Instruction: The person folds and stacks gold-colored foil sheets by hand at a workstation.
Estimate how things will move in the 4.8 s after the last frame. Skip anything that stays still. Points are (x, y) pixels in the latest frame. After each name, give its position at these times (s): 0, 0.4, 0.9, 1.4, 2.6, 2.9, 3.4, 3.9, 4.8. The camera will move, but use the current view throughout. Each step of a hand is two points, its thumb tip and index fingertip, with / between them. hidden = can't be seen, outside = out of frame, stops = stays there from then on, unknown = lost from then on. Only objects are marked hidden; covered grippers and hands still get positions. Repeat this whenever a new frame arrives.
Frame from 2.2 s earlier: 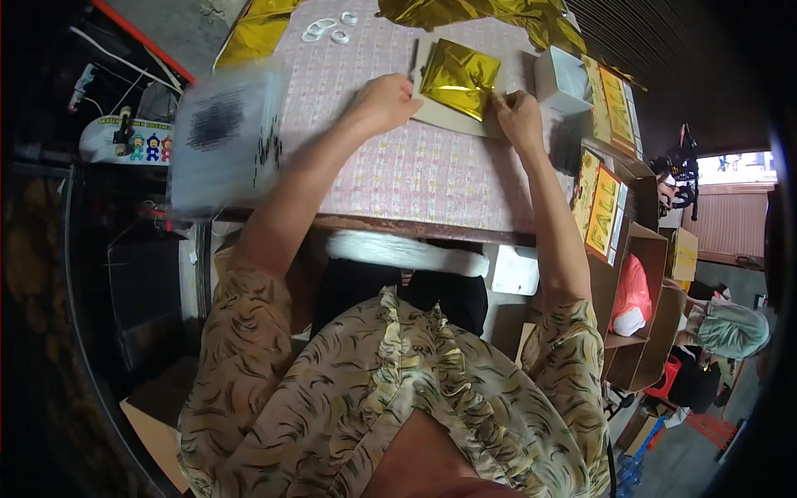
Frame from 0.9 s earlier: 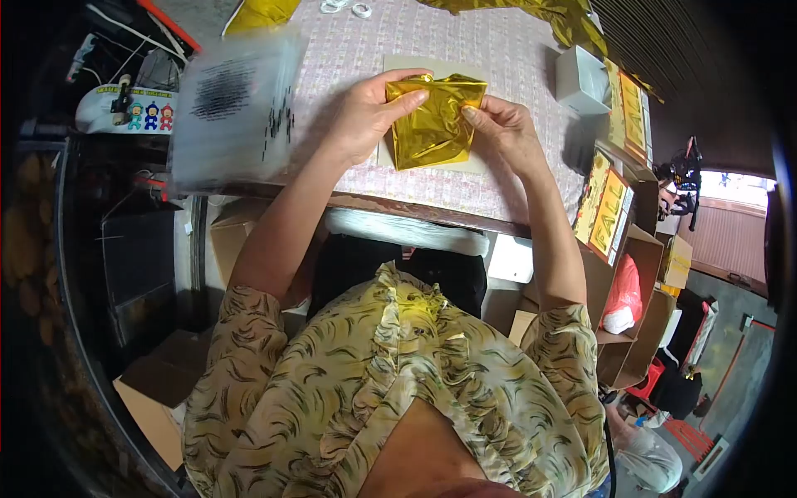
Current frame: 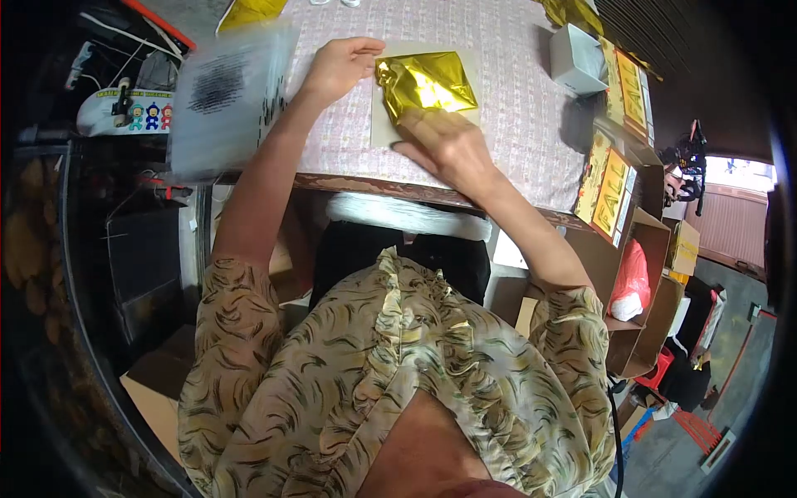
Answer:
folded gold foil sheet: (426, 85) (425, 87) (427, 90) (425, 94) (431, 120) (433, 121) (428, 107) (429, 109) (432, 120)
left hand: (374, 55)/(383, 45) (375, 49)/(384, 44) (393, 84)/(403, 72) (389, 76)/(407, 65) (373, 91)/(389, 57) (384, 107)/(391, 63) (385, 102)/(384, 54) (378, 100)/(388, 58) (460, 97)/(478, 73)
right hand: (412, 136)/(413, 118) (457, 108)/(457, 83) (458, 111)/(455, 108) (458, 117)/(456, 115) (483, 146)/(467, 132) (485, 147)/(470, 130) (479, 140)/(462, 121) (481, 142)/(463, 120) (484, 146)/(470, 121)

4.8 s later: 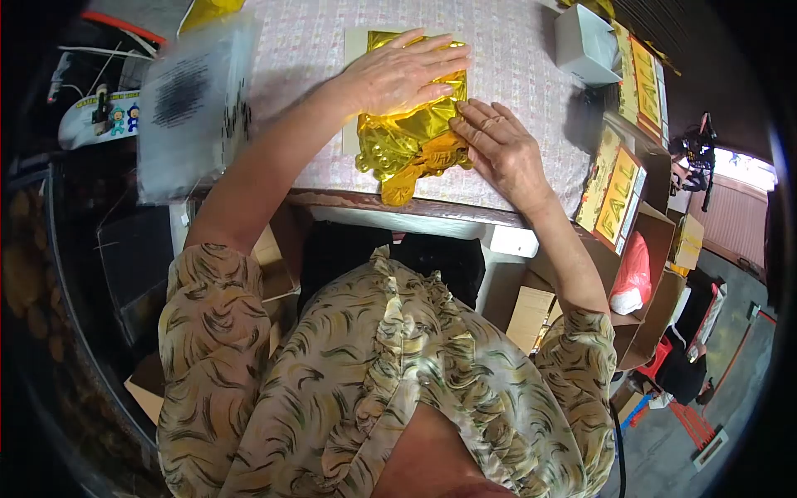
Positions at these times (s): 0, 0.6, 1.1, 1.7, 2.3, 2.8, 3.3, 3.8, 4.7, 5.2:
folded gold foil sheet: (413, 118) (413, 121) (413, 121) (417, 100) (417, 87) (413, 80) (414, 75) (415, 75) (422, 66) (400, 75)
left hand: (448, 90)/(469, 61) (447, 91)/(471, 63) (451, 86)/(468, 56) (451, 176)/(437, 136) (437, 138)/(421, 132) (436, 125)/(413, 129) (427, 118)/(402, 117) (431, 141)/(419, 126) (420, 111)/(410, 115) (363, 53)/(366, 83)
right hand: (475, 148)/(458, 121) (483, 145)/(466, 114) (484, 145)/(464, 122) (485, 140)/(469, 118) (471, 127)/(466, 113) (459, 113)/(462, 106) (457, 120)/(454, 110) (462, 129)/(448, 115) (452, 128)/(448, 112) (449, 115)/(447, 104)

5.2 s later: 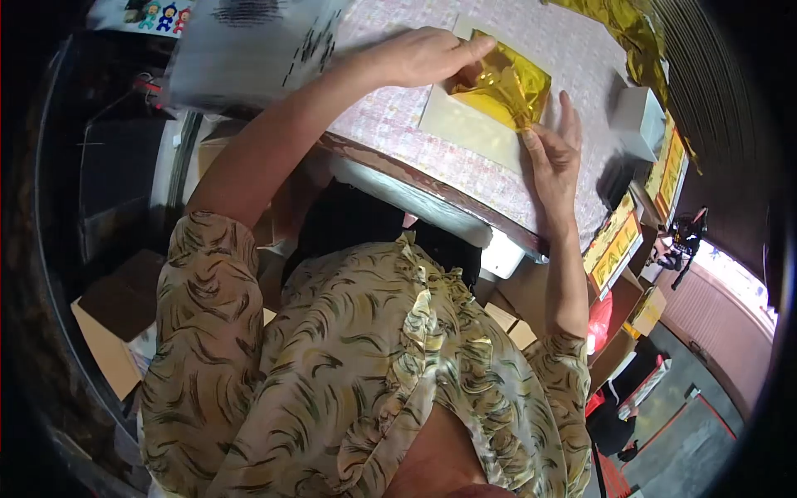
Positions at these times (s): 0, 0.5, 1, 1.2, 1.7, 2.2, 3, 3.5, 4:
folded gold foil sheet: (501, 82) (506, 82) (516, 91) (517, 94) (513, 96) (514, 93) (519, 93) (503, 98) (526, 93)
left hand: (493, 50)/(461, 72) (468, 97)/(446, 90) (503, 107)/(524, 76) (500, 106)/(521, 74) (498, 107)/(520, 75) (496, 81)/(518, 61) (494, 97)/(519, 71) (529, 96)/(553, 84) (482, 104)/(481, 100)
right hand: (524, 135)/(525, 125) (525, 132)/(523, 129) (526, 133)/(525, 131) (525, 134)/(525, 128) (528, 140)/(530, 136) (483, 147)/(520, 105) (493, 146)/(523, 108) (491, 147)/(524, 109) (499, 133)/(521, 104)

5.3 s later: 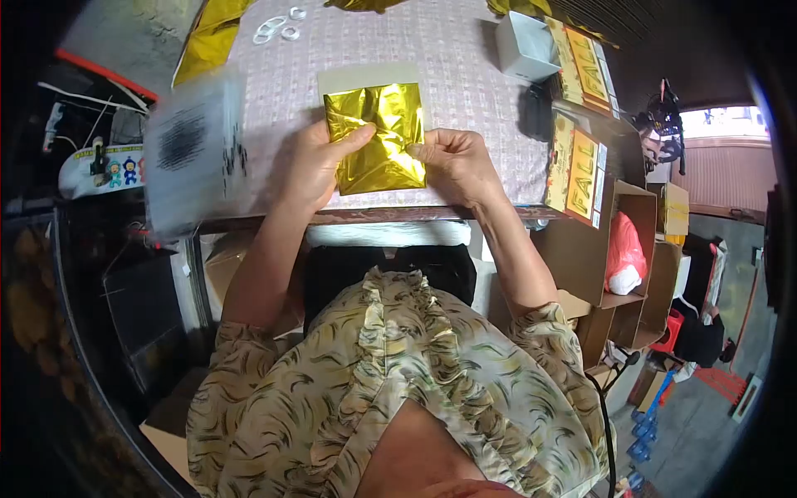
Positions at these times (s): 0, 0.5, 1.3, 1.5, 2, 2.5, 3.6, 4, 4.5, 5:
folded gold foil sheet: (376, 137) (457, 100) (430, 106) (379, 106) (385, 109) (381, 114) (393, 114) (427, 133) (465, 157) (467, 168)
cardboard backing card: (371, 118) (371, 118) (371, 118) (371, 118) (371, 118) (371, 118) (385, 116) (418, 135) (459, 158) (460, 169)
small white ribbon coil: (290, 34) (282, 33) (357, 102) hidden hidden hidden hidden hidden hidden hidden
left hand: (369, 129)/(375, 116) (278, 42)/(280, 37) (317, 106)/(319, 83) (309, 120)/(306, 92) (391, 121)/(393, 79) (393, 126)/(393, 86) (345, 115)/(348, 106) (392, 138)/(393, 128) (524, 27)/(528, 21) (524, 22)/(523, 22)
right hand: (412, 148)/(414, 152) (489, 124)/(483, 124) (464, 120)/(458, 122) (415, 112)/(414, 119) (403, 113)/(408, 121) (427, 103)/(431, 102) (435, 120)/(428, 120) (470, 145)/(462, 141) (502, 173)/(498, 172) unknown

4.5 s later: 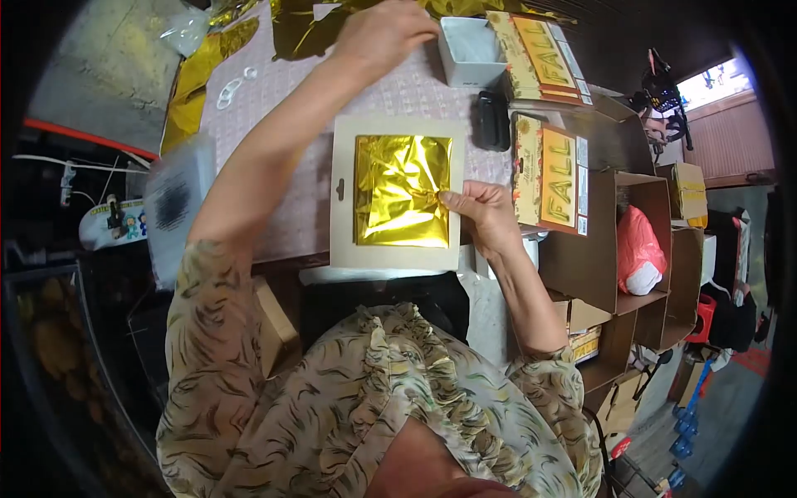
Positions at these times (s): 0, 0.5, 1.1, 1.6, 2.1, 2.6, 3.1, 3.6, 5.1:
folded gold foil sheet: (402, 190) (404, 201) (406, 215) (397, 212) (385, 200) (391, 185) (390, 174) (378, 176) (375, 167)
cardboard backing card: (397, 192) (398, 203) (399, 218) (389, 219) (377, 210) (385, 191) (383, 181) (377, 184) (374, 173)
thin white straw: hidden hidden hidden hidden (177, 254) (207, 176) (302, 190) (307, 187) hidden
clear plastic bag with printed warning: hidden hidden hidden (151, 245) (173, 223) (173, 228) (276, 194) stops
left hand: (428, 35)/(433, 27) (453, 26)/(453, 26) (379, 153)/(375, 144) (212, 228)/(209, 216) (185, 240)/(181, 232) (191, 174)/(188, 174) (305, 191)/(280, 188) (310, 194)/(288, 191) (304, 188)/(296, 196)

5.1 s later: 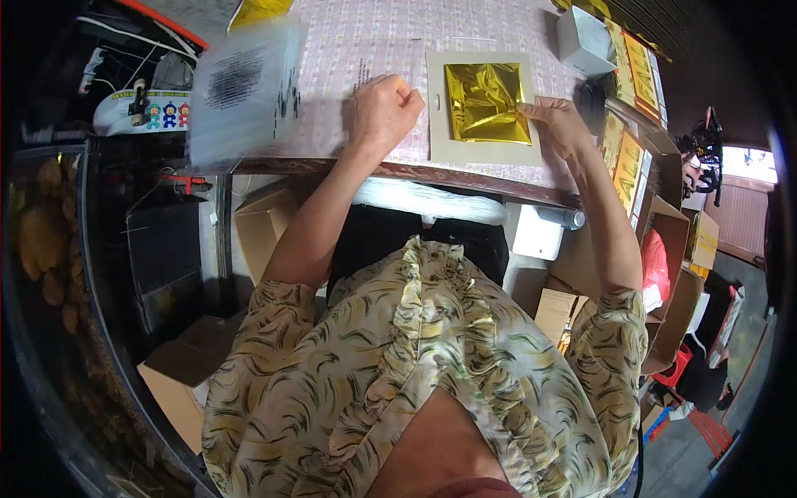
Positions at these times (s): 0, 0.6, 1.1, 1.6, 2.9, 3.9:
folded gold foil sheet: (487, 103) (478, 89) (463, 94) (454, 91) (440, 92) (440, 93)
cardboard backing card: (483, 108) (474, 95) (460, 99) (450, 96) (437, 98) (434, 98)
clear plastic bag with printed warning: (386, 95) (383, 98) (381, 94) (372, 95) (374, 95) (364, 99)
left hand: (417, 95)/(403, 100) (423, 102)/(409, 105) (420, 97)/(409, 104) (412, 97)/(401, 103) (470, 25)/(469, 22) (415, 100)/(395, 58)
right hand: (520, 105)/(519, 106) (512, 93)/(512, 96) (498, 99)/(498, 100) (486, 94)/(483, 94) (473, 96)/(476, 102) (473, 96)/(472, 100)

